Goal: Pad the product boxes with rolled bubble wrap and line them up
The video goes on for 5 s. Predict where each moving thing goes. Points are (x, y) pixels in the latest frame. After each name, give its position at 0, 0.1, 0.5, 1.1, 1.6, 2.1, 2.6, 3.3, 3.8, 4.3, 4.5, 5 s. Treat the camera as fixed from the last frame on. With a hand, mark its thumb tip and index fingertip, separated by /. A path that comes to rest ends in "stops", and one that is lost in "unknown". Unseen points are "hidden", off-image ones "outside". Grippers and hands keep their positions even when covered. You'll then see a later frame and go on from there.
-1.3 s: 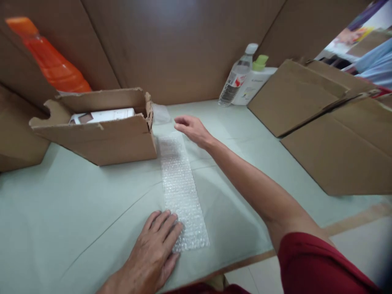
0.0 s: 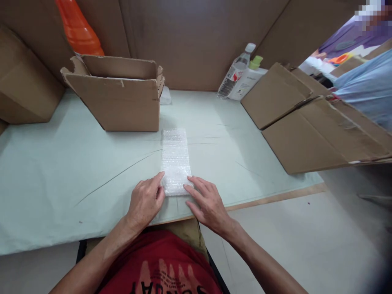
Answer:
clear bubble wrap strip: (176, 162) (176, 163) (175, 174) (174, 180) (172, 178) (166, 190) (166, 195) (185, 168) (181, 172) (192, 169) (214, 152) (174, 133)
open cardboard carton containing a white product box: (121, 96) (121, 96) (121, 96) (121, 96) (121, 96) (121, 96) (121, 96) (121, 96) (128, 97) (124, 147) (122, 148) (122, 154)
left hand: (159, 187)/(165, 174) (161, 189)/(167, 177) (166, 196)/(173, 187) (163, 200)/(170, 189) (160, 190)/(160, 178) (157, 193)/(150, 176) (156, 196)/(151, 173) (141, 179)/(142, 159) (112, 92)/(118, 68) (102, 167)/(124, 148) (82, 173)/(88, 149) (78, 186)/(87, 173)
right hand: (191, 198)/(184, 190) (188, 194)/(181, 189) (188, 194)/(182, 191) (184, 198)/(176, 194) (180, 200)/(174, 191) (173, 200)/(170, 194) (173, 188)/(173, 185) (183, 168)/(181, 166) (183, 169)/(180, 166) (192, 164)/(191, 162) (216, 152)/(212, 148) (172, 121)/(175, 127)

